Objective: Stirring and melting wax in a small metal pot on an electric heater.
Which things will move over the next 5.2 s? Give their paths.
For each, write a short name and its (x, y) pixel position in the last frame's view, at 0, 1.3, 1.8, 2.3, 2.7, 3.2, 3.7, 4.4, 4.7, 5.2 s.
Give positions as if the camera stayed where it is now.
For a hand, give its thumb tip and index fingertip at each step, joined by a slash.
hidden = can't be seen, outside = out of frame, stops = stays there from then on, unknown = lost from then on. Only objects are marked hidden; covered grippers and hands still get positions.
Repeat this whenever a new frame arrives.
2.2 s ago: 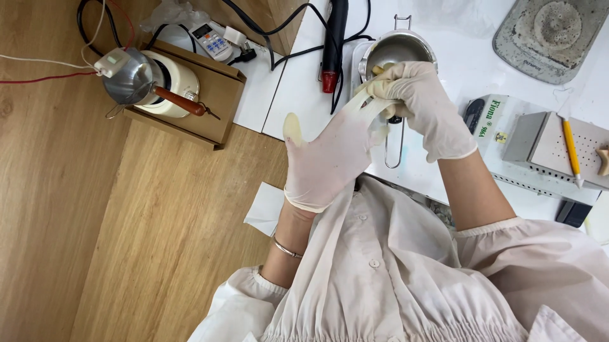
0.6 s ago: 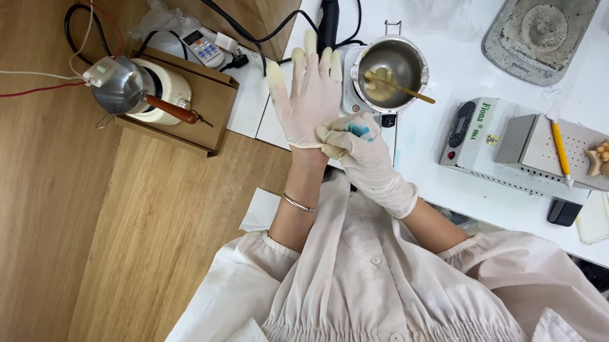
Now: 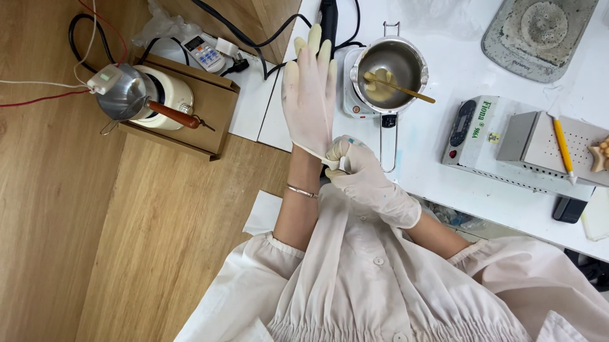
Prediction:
left hand: (292, 64)/(309, 36) (307, 61)/(350, 55) (219, 58)/outside (233, 62)/outside unknown
right hand: (335, 172)/(337, 163) (325, 139)/(327, 134) (320, 163)/(323, 167) (322, 128)/(327, 103) (331, 114)/(330, 93) (339, 91)/(350, 73) (317, 98)/(330, 76) (351, 108)/(357, 113) (374, 149)/(377, 141) (417, 86)/(431, 74)

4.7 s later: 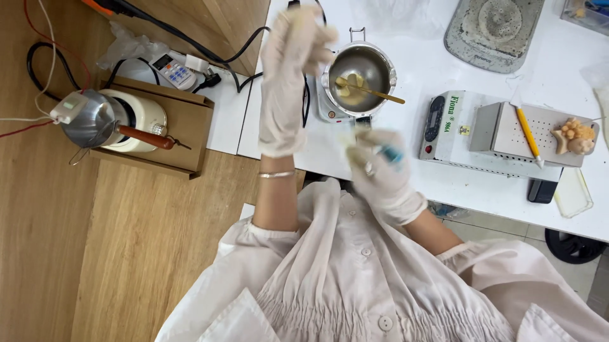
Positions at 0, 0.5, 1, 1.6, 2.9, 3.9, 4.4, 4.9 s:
gold stirring spoon: (371, 92) (370, 90) (348, 89) (364, 94) (376, 97) (372, 84) (369, 83) (372, 94)
left hand: (305, 34)/(315, 26) (364, 147)/(375, 140) (373, 143)/(382, 151) (370, 146)/(377, 155) (370, 145)/(376, 156) (366, 135)/(370, 147) stops
right hand: (353, 152)/(355, 144) (388, 87)/(400, 76) (357, 96)/(357, 86) (377, 119)/(361, 108) (397, 95)/(392, 91) (389, 73)/(381, 73) (395, 71)/(393, 74) (399, 89)/(398, 91)

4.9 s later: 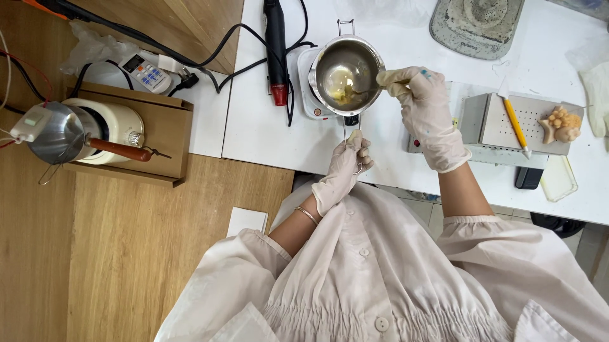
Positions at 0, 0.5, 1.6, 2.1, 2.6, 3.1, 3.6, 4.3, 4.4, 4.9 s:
small steel melting pot with wire handle: (347, 75) (354, 77) (352, 73) (353, 74) (354, 73) (356, 72) (354, 71) (352, 66) (364, 64) (418, 88)
gold stirring spoon: (364, 90) (366, 95) (374, 74) (381, 60) (384, 65) (379, 85) (364, 100) (358, 87) (371, 74) (423, 115)
left hand: (359, 135)/(366, 145) (362, 138)/(367, 148) (361, 136)/(365, 146) (361, 134)/(365, 146) (363, 136)/(367, 144) (363, 137)/(366, 144) (362, 138)/(365, 143) (360, 126)/(364, 138) (368, 125)/(370, 139) (390, 147)/(397, 153)
right hand: (393, 84)/(392, 87) (400, 80)/(392, 81) (414, 70)/(399, 63) (410, 68)/(409, 66) (405, 85)/(403, 77) (399, 97)/(401, 91) (382, 107)/(383, 107) (380, 85)/(379, 81) (390, 75)/(389, 73) (444, 119)/(447, 112)

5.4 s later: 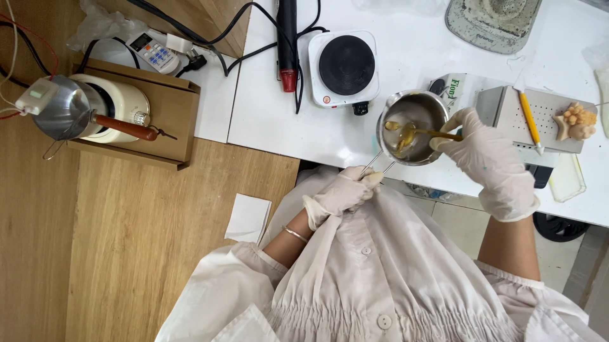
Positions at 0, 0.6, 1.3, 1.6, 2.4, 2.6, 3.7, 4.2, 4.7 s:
small steel melting pot with wire handle: (413, 127) (345, 94) (127, 270) (159, 229) (257, 114) (249, 115) (252, 120) (257, 117) (266, 116)
gold stirring spoon: (426, 132) (363, 103) (159, 252) (189, 214) (286, 115) (279, 115) (279, 120) (284, 116) (291, 118)
white paper tissue: (247, 218) (247, 218) (240, 220) (238, 221) (354, 83) (331, 108) (322, 58) (328, 53) (343, 47)
left hand: (380, 177)/(376, 189) (333, 157)/(335, 170) (176, 340)/outside (199, 299)/(215, 308) (260, 190)/(266, 207) (255, 191)/(262, 207) (260, 193)/(264, 209) (262, 189)/(267, 206) (265, 189)/(269, 206)
right hand: (434, 144)/(452, 131) (432, 134)/(438, 128) (216, 258)/(218, 253) (253, 211)/(233, 215) (354, 115)/(341, 82) (340, 113)/(338, 94) (333, 63)/(327, 58) (335, 59)/(331, 57) (351, 43)/(346, 49)

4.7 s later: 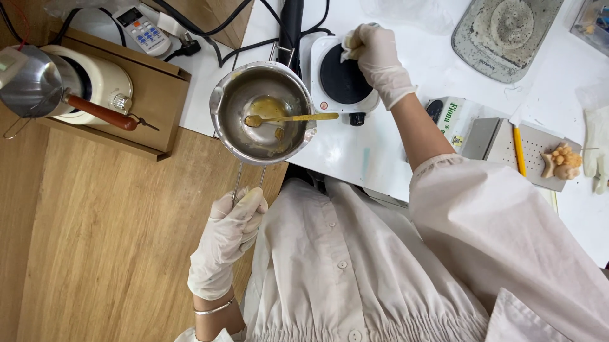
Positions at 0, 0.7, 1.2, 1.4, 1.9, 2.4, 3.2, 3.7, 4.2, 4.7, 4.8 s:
small steel melting pot with wire handle: (264, 113) (264, 108) (259, 109) (248, 114) (253, 111) (258, 108) (252, 107) (265, 102) (272, 71) (254, 94) (253, 97)
gold stirring spoon: (291, 118) (294, 114) (291, 114) (279, 118) (284, 115) (288, 113) (284, 111) (296, 108) (305, 76) (286, 96) (285, 99)
white paper tissue: (350, 46) (362, 47) (320, 126) (362, 58) (360, 46) (342, 57) (335, 125) (316, 178) (398, 119) stops
left hand: (255, 192)/(258, 211) (259, 191)/(262, 209) (256, 194)/(260, 212) (251, 197)/(255, 216) (252, 195)/(256, 213) (256, 190)/(258, 209) (252, 192)/(254, 210) (263, 183)/(266, 201) (266, 160)/(270, 179) (255, 179)/(261, 197) (257, 183)/(261, 199)
right hand: (358, 42)/(352, 48) (372, 49)/(368, 51) (325, 120)/(325, 118) (361, 65)/(358, 59) (359, 66)/(355, 64) (347, 67)/(341, 68) (337, 120)/(339, 124) (322, 180)/(323, 179) (399, 126)/(400, 118) (351, 112)/(350, 118) (350, 112)/(354, 118)

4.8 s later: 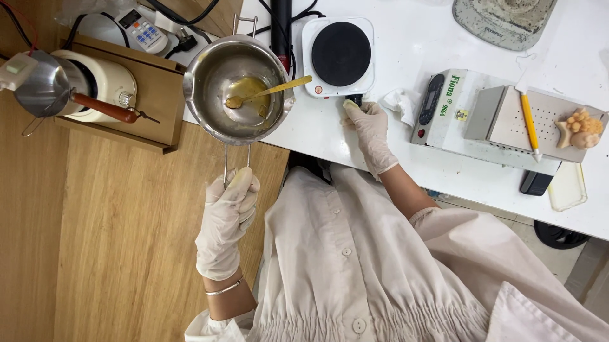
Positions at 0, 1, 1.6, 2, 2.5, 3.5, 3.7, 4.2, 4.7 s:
small steel melting pot with wire handle: (238, 90) (243, 76) (228, 95) (229, 94) (235, 94) (242, 94) (241, 93) (237, 97) (237, 98)
gold stirring spoon: (269, 90) (277, 76) (259, 93) (260, 92) (266, 93) (274, 96) (272, 93) (267, 97) (268, 100)
white paper tissue: (400, 104) (397, 107) (407, 94) (405, 100) (390, 114) (388, 140) (387, 139) (361, 88) (365, 46)
left hand: (246, 173)/(252, 189) (251, 162)/(257, 179) (240, 175)/(249, 190) (241, 176)/(250, 190) (245, 175)/(253, 190) (250, 178)/(255, 193) (249, 177)/(254, 192) (247, 179)/(252, 194) (245, 181)/(250, 196)
right hand: (347, 101)/(352, 107) (393, 114)/(391, 108) (421, 92)/(409, 82) (423, 93)/(408, 82) (391, 108)/(382, 107) (385, 138)/(381, 136) (384, 155)/(388, 137) (361, 89)/(359, 99) (364, 49)/(362, 47)

